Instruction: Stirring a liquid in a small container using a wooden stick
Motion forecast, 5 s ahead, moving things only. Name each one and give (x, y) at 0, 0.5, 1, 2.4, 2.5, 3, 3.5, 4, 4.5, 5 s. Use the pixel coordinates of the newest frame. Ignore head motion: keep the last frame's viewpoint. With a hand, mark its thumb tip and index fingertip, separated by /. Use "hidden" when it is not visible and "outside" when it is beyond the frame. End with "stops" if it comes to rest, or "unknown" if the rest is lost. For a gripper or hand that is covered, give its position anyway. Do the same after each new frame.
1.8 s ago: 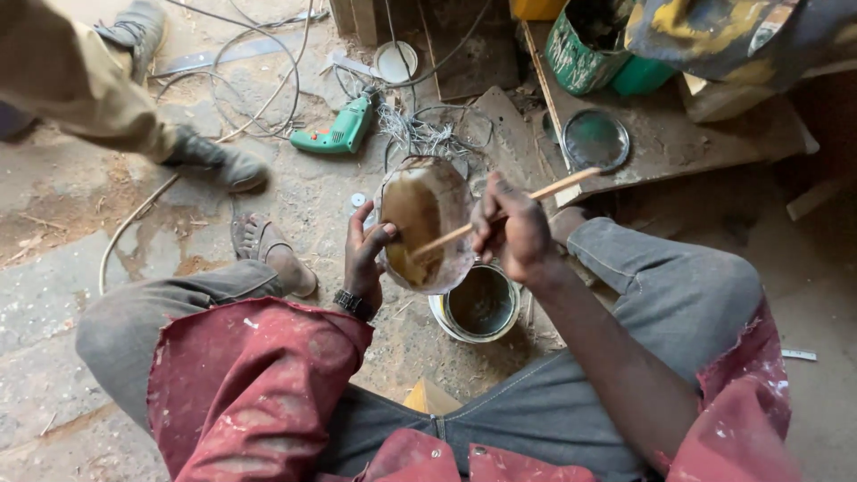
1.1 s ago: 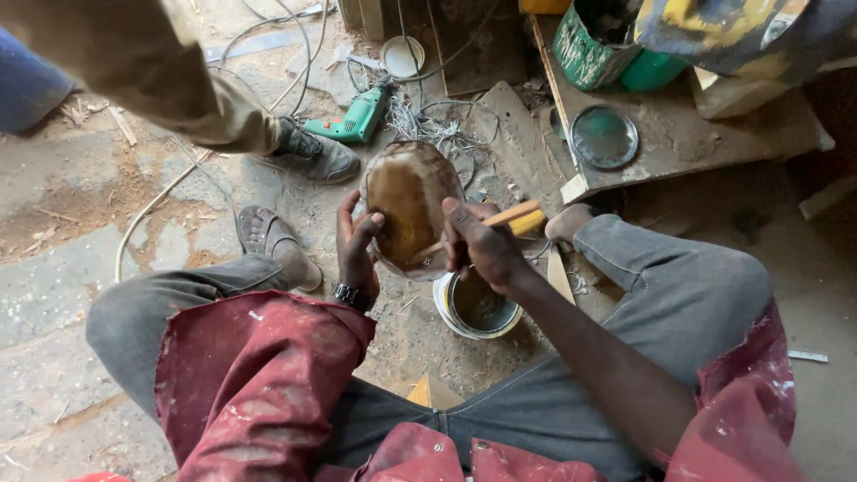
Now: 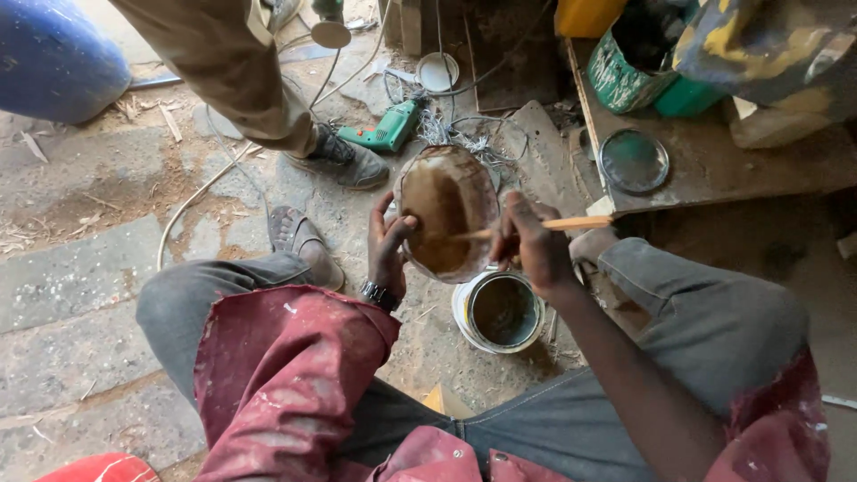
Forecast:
cut plastic container of brown liquid: (446, 214) (460, 225) (463, 232) (463, 233) (467, 233) (462, 234) (457, 232) (464, 237) stops
wooden stirring stick: (529, 229) (543, 221) (525, 253) (528, 252) (521, 255) (498, 252) (505, 241) (531, 242) (530, 246) (505, 248)
left hand: (417, 219)/(393, 193) (427, 223)/(408, 199) (430, 237)/(412, 203) (429, 238)/(412, 203) (431, 241)/(414, 204) (432, 242)/(412, 202) (425, 239)/(410, 207) (432, 238)/(411, 204) (438, 237)/(414, 204) (438, 247)/(419, 210)
right hand: (512, 191)/(505, 234) (557, 172)/(542, 216) (475, 231)/(484, 273) (498, 218)/(491, 272) (486, 222)/(484, 278) (456, 228)/(460, 267) (468, 239)/(475, 271) (501, 206)/(499, 268) (498, 214)/(494, 264) (471, 217)/(482, 272)

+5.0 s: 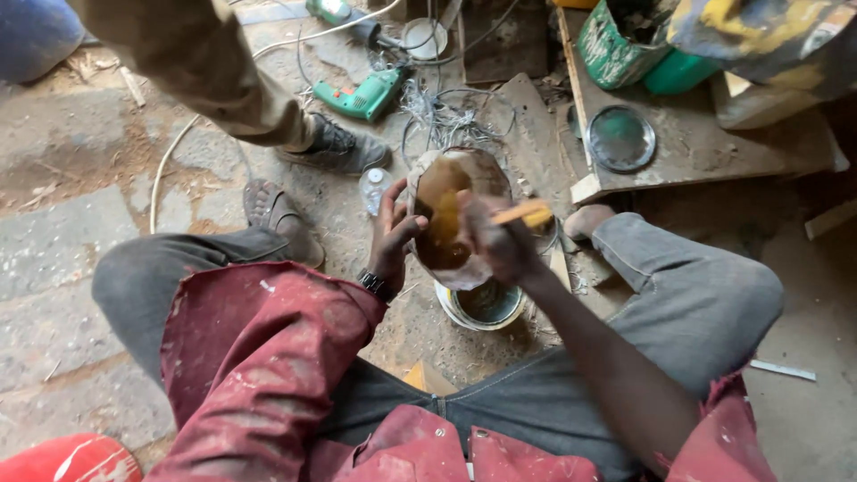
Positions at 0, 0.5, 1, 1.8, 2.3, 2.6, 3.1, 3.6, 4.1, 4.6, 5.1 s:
cut plastic container of brown liquid: (455, 216) (451, 214) (450, 207) (451, 208) (435, 191) (432, 189) (436, 191) (434, 192) (437, 192) (441, 193) (434, 192)
wooden stirring stick: (498, 220) (491, 216) (513, 210) (518, 210) (517, 208) (500, 214) (525, 203) (506, 213) (511, 212) (533, 199) (527, 201)
left hand: (426, 219)/(406, 180) (428, 219)/(403, 177) (422, 209)/(400, 175) (421, 214)/(398, 179) (405, 200)/(379, 176) (400, 199)/(377, 174) (401, 199)/(379, 174) (402, 200)/(378, 172) (405, 201)/(381, 173) (407, 201)/(384, 175) (402, 195)/(378, 170)
right hand: (463, 186)/(473, 244) (452, 194)/(470, 248) (475, 189)/(481, 238) (489, 168)/(479, 214) (502, 166)/(492, 215) (478, 176)/(473, 220) (523, 158)/(510, 204) (475, 178)/(477, 222) (478, 174)/(474, 218) (514, 154)/(502, 202) (528, 156)/(512, 198)

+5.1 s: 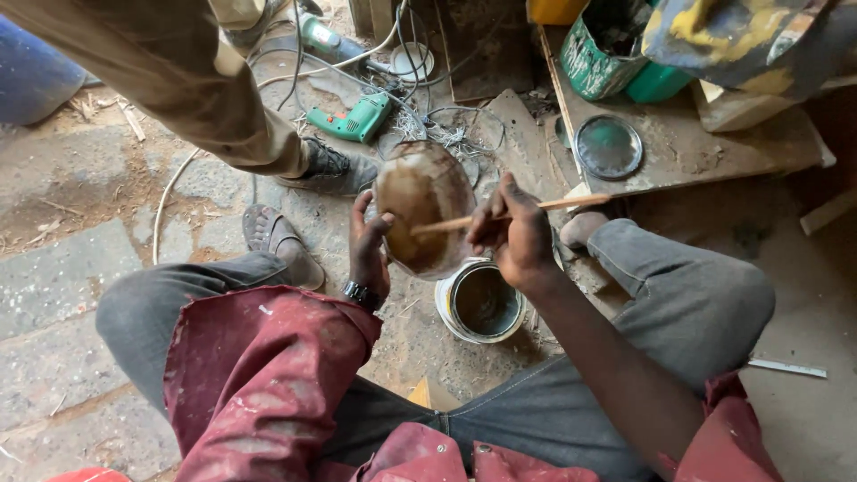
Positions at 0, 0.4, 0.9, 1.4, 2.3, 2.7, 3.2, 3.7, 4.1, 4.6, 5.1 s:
cut plastic container of brown liquid: (423, 209) (418, 206) (419, 204) (432, 211) (415, 207) (431, 213) (428, 213) (420, 210) (425, 210) (432, 211) (352, 160)
wooden stirring stick: (510, 214) (496, 225) (501, 223) (498, 214) (492, 227) (501, 219) (509, 219) (492, 228) (495, 226) (518, 216) (443, 211)
left hand: (392, 214)/(368, 190) (388, 213)/(363, 187) (390, 216)/(365, 191) (400, 219)/(377, 192) (385, 214)/(362, 190) (401, 218)/(379, 194) (397, 219)/(375, 195) (392, 217)/(369, 194) (394, 219)/(372, 195) (398, 217)/(376, 191) (318, 175)/(304, 159)
right hand: (508, 172)/(496, 212) (459, 195)/(460, 240) (468, 189)/(466, 231) (498, 174)/(485, 219) (451, 199)/(452, 243) (485, 177)/(476, 228) (503, 175)/(493, 224) (449, 207)/(456, 250) (462, 191)/(459, 239) (503, 171)/(492, 218) (432, 237)/(440, 177)

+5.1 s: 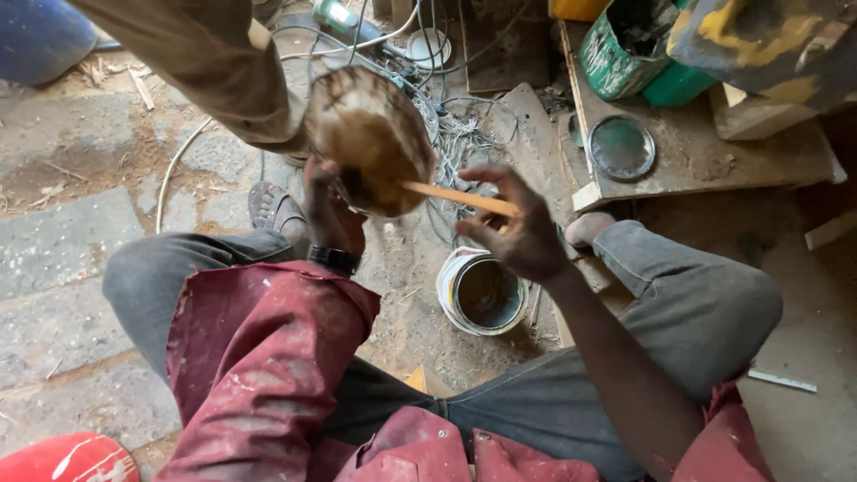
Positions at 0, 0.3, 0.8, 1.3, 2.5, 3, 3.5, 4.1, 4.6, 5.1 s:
cut plastic container of brown liquid: (370, 142) (333, 131) (343, 146) (346, 136) (336, 130) (332, 132) (326, 130) (371, 150) (385, 161) (393, 173)
wooden stirring stick: (462, 197) (435, 159) (439, 198) (441, 195) (435, 193) (430, 195) (424, 194) (448, 209) (436, 216) (446, 218)
clear plastic bottle: hidden hidden hidden hidden hidden hidden hidden hidden (479, 159) (543, 219)
left hand: (335, 154)/(320, 138) (298, 159)/(295, 152) (303, 164)/(302, 145) (306, 157)/(303, 141) (296, 156)/(294, 135) (296, 160)/(295, 138) (290, 155)/(293, 129) (315, 152)/(305, 136) (332, 159)/(333, 153) (346, 176)/(347, 170)
right hand: (449, 223)/(462, 162) (443, 209)/(450, 194) (383, 179)/(382, 174) (388, 162)/(361, 175) (413, 162)/(392, 148) (406, 160)/(378, 163) (406, 207)/(413, 192) (415, 180)/(420, 167) (485, 115)/(502, 110) (488, 162)/(519, 155)

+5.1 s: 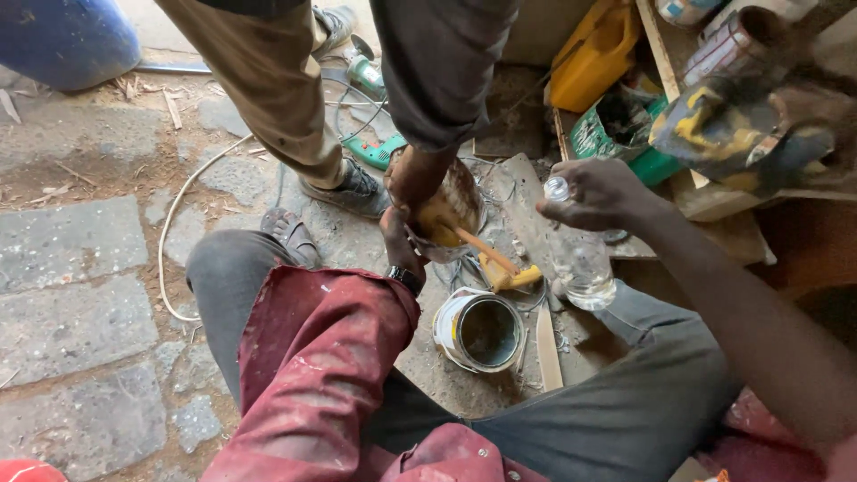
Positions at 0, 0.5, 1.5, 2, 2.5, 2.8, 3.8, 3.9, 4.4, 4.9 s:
cut plastic container of brown liquid: (446, 208) (486, 243) (489, 256) (494, 236) (486, 225) (481, 220) (429, 150) (441, 155) stops
wooden stirring stick: (486, 250) (514, 297) (517, 304) (520, 304) (518, 296) (517, 289) (495, 207) (504, 213) stops
clear plastic bottle: (580, 254) (580, 266) (614, 286) (614, 294) (613, 289) (599, 280) (437, 244) (441, 256) stops
left hand: (410, 204)/(404, 201) (452, 226)/(431, 215) (465, 234)/(445, 220) (472, 234)/(448, 220) (465, 226)/(440, 213) (456, 223)/(433, 213) (402, 158)/(378, 162) (414, 162)/(389, 164) stops
right hand: (541, 205)/(562, 203) (515, 229)/(551, 220) (519, 246)/(550, 236) (532, 256)/(554, 245) (523, 251)/(544, 235) (516, 245)/(539, 232) (435, 238)/(446, 230) (431, 245)/(449, 245) (448, 242)/(458, 249) (454, 237)/(464, 235)

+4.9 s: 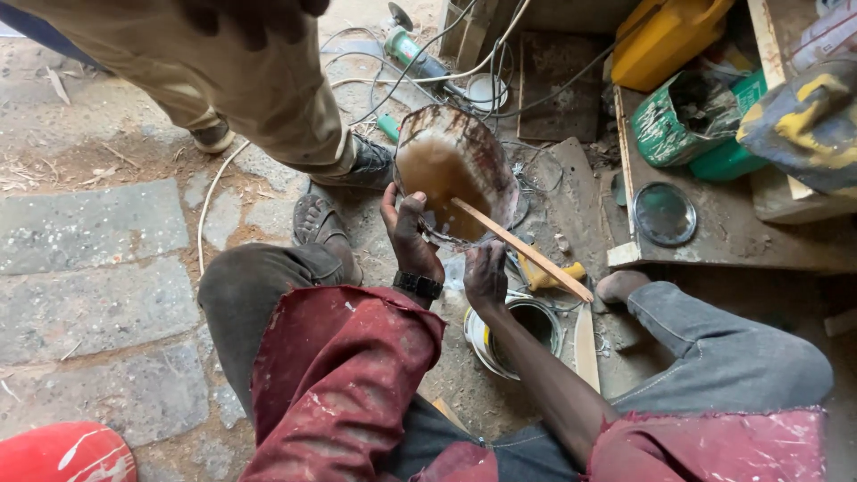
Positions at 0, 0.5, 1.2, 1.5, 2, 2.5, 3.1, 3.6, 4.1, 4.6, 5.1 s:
cut plastic container of brown liquid: (455, 175) (457, 178) (464, 181) (465, 181) (469, 180) (471, 182) (478, 190) (504, 240) (501, 235) (500, 241) (486, 233)
wooden stirring stick: (522, 249) (522, 250) (526, 254) (527, 255) (528, 252) (532, 254) (526, 263) (580, 233) (574, 261) (562, 248) (581, 253)
clear plastic bottle: (455, 272) (456, 271) (457, 270) (456, 271) (461, 272) (459, 273) (472, 283) hidden hidden hidden hidden
left hand: (422, 189)/(395, 178) (423, 193)/(396, 182) (433, 196)/(403, 184) (433, 197)/(403, 184) (434, 194)/(405, 182) (439, 198)/(408, 186) (449, 203)/(418, 189) (477, 237)/(453, 213) (472, 235)/(450, 217) (470, 238)/(453, 217) (460, 233)/(440, 214)
right hand: (470, 249)/(481, 246) (469, 262)/(467, 255) (468, 267)/(467, 258) (471, 267)/(469, 253) (470, 272)/(472, 254) (465, 275)/(472, 260) (514, 263)/(540, 219) (571, 209)/(553, 233) (565, 226)/(550, 271) (558, 217)/(545, 263) (581, 216)/(572, 266)

